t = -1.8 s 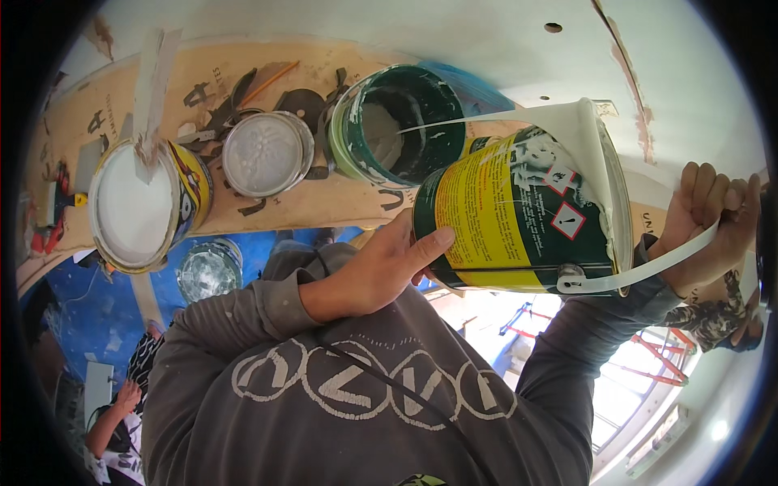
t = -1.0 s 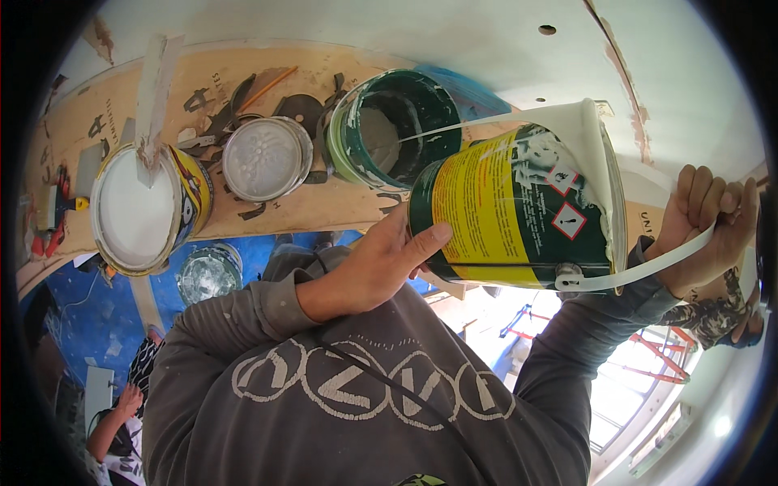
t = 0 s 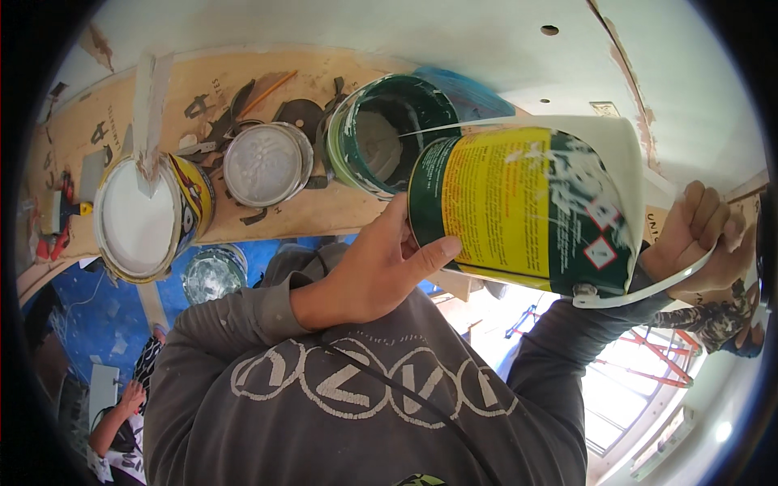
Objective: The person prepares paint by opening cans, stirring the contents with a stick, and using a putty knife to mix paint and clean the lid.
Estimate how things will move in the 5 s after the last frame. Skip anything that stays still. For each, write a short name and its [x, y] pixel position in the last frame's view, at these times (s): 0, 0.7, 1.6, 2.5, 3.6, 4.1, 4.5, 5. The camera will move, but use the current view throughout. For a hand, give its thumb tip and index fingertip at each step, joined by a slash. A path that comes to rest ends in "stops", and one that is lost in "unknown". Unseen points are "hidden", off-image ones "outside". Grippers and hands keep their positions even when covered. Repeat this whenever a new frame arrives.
yellow-green can of cream paint: [525, 209] [519, 282] [484, 222] [408, 202] [436, 204] [443, 210] [430, 198] [428, 199]
wide metal putty knife: hidden hidden [538, 249] [411, 259] [484, 281] [467, 294] [436, 265] [473, 237]
left hand: [452, 238]/[452, 201] [451, 257]/[453, 252] [422, 241]/[403, 199] [386, 197]/[376, 195] [389, 199]/[384, 195] [383, 208]/[384, 203] [378, 199]/[374, 200] [376, 205]/[374, 207]
right hand: [746, 224]/[720, 250] [688, 314]/[660, 323] [509, 255]/[510, 235] [405, 280]/[414, 264] [483, 314]/[481, 294] [460, 333]/[448, 325] [417, 296]/[433, 278] [478, 262]/[485, 243]

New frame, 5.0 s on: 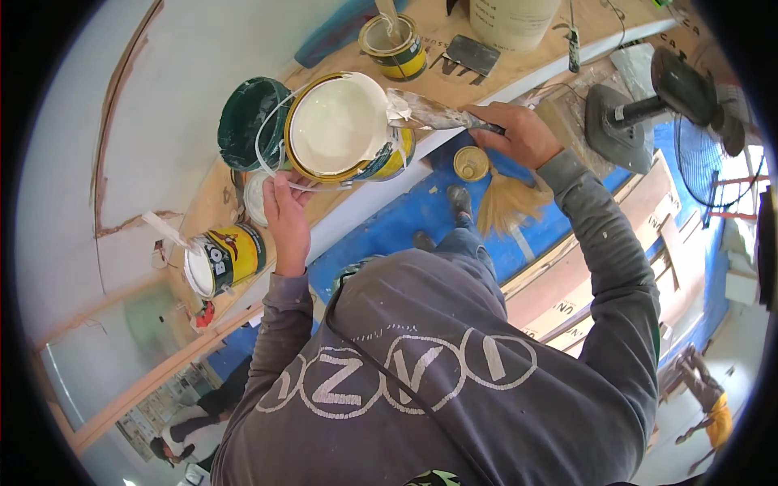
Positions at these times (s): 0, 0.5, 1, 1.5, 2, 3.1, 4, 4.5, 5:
wide metal putty knife: [432, 115] [431, 101] [347, 56] [339, 42] [390, 45] [438, 167] [347, 52] [417, 82] [370, 164]
left hand: [277, 179]/[292, 177] [280, 189]/[295, 183] [284, 190]/[299, 184] [293, 183]/[306, 175] [302, 171]/[316, 163] [305, 162]/[322, 154] [296, 174]/[311, 168] stops
right hand: [478, 136]/[466, 108] [478, 113]/[459, 88] [424, 54]/[407, 38] [396, 25]/[396, 9] [408, 70]/[445, 50] [480, 252]/[460, 204] [420, 69]/[398, 36] [472, 108]/[483, 127] [452, 188]/[417, 162]

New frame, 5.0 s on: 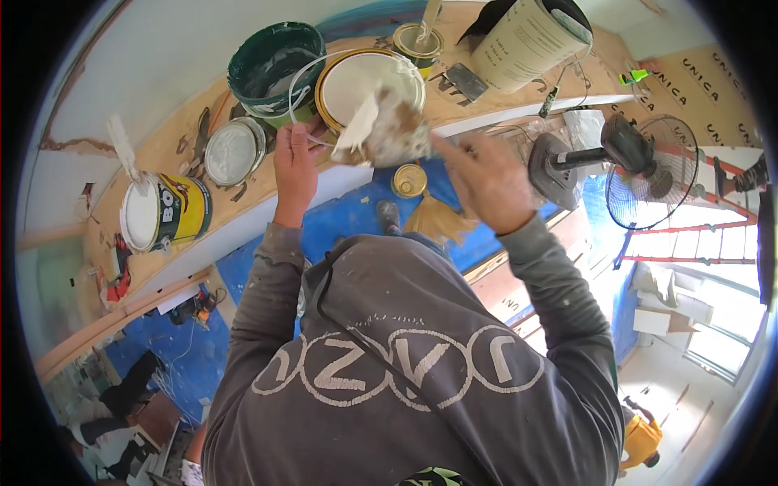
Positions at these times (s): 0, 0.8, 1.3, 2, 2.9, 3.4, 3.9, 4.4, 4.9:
yellow-green can of cream paint: [365, 95] [348, 95] [356, 107] [362, 103] stops
wide metal putty knife: [391, 134] [398, 139] [449, 59] [444, 30] [457, 75] [422, 18] [429, 36] [462, 87] [427, 54]
left hand: [297, 126]/[309, 128] [279, 120]/[289, 126] [285, 126]/[298, 132] [292, 132]/[304, 135] [302, 134]/[316, 133] [302, 134]/[316, 131] [303, 137]/[317, 133] [314, 131]/[324, 130] [313, 129]/[324, 127]
right hand: [461, 170]/[446, 140] [407, 177]/[421, 153] [472, 128]/[463, 121] [494, 67]/[492, 56] [510, 93]/[519, 109] [478, 33]/[482, 23] [476, 32]/[497, 40] [503, 89]/[522, 111] [480, 116]/[476, 98]

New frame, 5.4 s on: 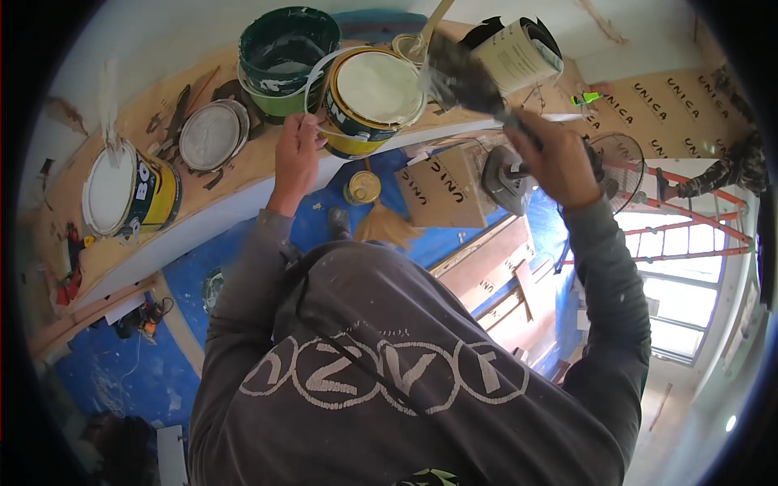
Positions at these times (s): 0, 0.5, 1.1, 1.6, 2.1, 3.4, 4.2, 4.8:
yellow-green can of cream paint: [373, 98] [366, 101] [380, 98] [386, 97] [382, 97] [353, 104] [352, 102] [305, 178]
wide metal putty knife: [464, 78] [419, 38] [461, 79] [461, 114] [416, 139] [413, 134] [467, 155] [463, 132]
left hand: [307, 119]/[316, 121] [304, 123]/[313, 125] [315, 118]/[321, 120] [320, 116]/[323, 118] [317, 119]/[322, 120] [300, 125]/[308, 129] [407, 42]/[404, 54] [353, 90]/[345, 109]
right hand: [507, 136]/[506, 113] [470, 58]/[471, 46] [500, 85]/[506, 103] [492, 128]/[488, 151] [468, 167]/[459, 138] [473, 157]/[463, 130] [465, 187]/[460, 198] [446, 158]/[444, 168]

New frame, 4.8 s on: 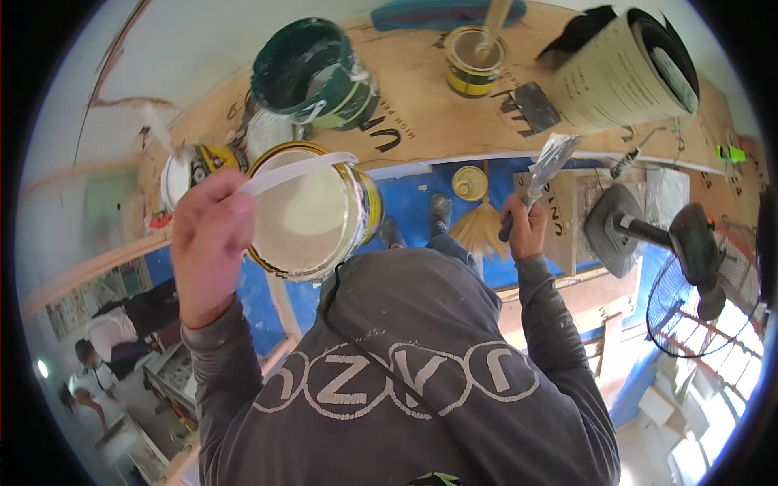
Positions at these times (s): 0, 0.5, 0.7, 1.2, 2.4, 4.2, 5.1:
yellow-green can of cream paint: [310, 210] [416, 156] [439, 127] [438, 113] [425, 104] [489, 237] [457, 136]
wide metal putty knife: [546, 168] [529, 169] [546, 176] [528, 197] [544, 280] [546, 297] [492, 208]
paint-coated yellow can lid: [267, 131] [267, 131] [267, 131] [279, 133] [409, 103] [509, 241] [464, 137]
left hand: [240, 196]/[251, 204] [362, 135]/[350, 147] [419, 72]/[405, 85] [255, 154]/[262, 158] [358, 165]/[365, 154] [513, 227]/[500, 230] [457, 130]/[460, 123]
right hand: [513, 198]/[509, 209] [496, 192]/[490, 201] [508, 198]/[500, 210] [499, 215]/[494, 225] [502, 277]/[491, 282] [518, 315]/[513, 320] [476, 227]/[478, 232]

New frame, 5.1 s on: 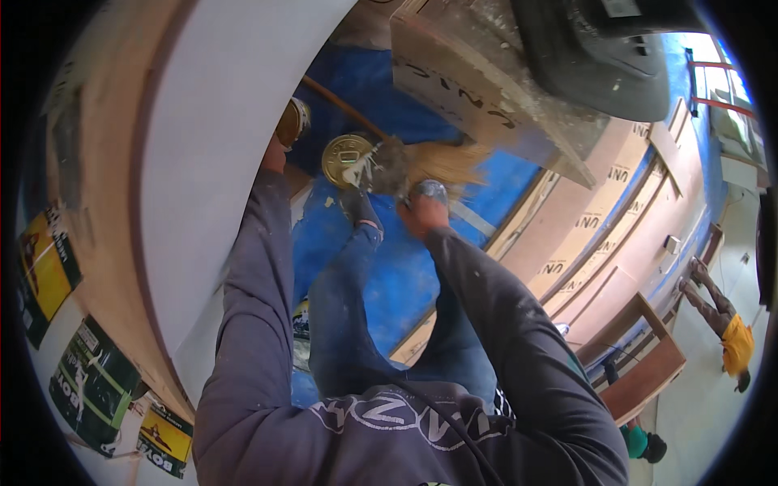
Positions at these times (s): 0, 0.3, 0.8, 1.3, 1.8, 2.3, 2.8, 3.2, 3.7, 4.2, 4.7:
yellow-green can of cream paint: [292, 122] [283, 138] hidden hidden hidden hidden hidden hidden hidden hidden hidden
wide metal putty knife: [387, 169] [350, 149] [342, 165] stops
paint-coated yellow can lid: [287, 123] [275, 138] hidden hidden hidden hidden hidden hidden hidden hidden hidden
yellow-green can of white paint: [164, 437] [164, 437] [164, 437] [164, 437] [173, 441] [167, 438] [169, 428] [168, 449] [173, 465] [166, 435] [164, 447]
paint-covered wooden stirring stick: [132, 464] [132, 464] [132, 464] [132, 464] outside [144, 471] [159, 481] [151, 479] [152, 479] outside outside
left hand: [267, 131]/[261, 121] [269, 145]/[271, 143] [329, 307]/[315, 294] [209, 453]/[205, 439] [196, 461]/[194, 455] [196, 462]/[193, 453] [197, 453]/[192, 442] [190, 472]/[184, 463] [187, 482]/[178, 477] [194, 431]/[195, 420] [189, 437]/[188, 423]
right hand: [397, 208]/[409, 203] [367, 176]/[382, 171] [426, 264]/[434, 247] [154, 477]/[139, 453] outside/[155, 470] [151, 469]/[136, 451] [163, 478]/[151, 461] [161, 479]/[148, 458] [164, 479]/[158, 465] outside/[158, 473] outside

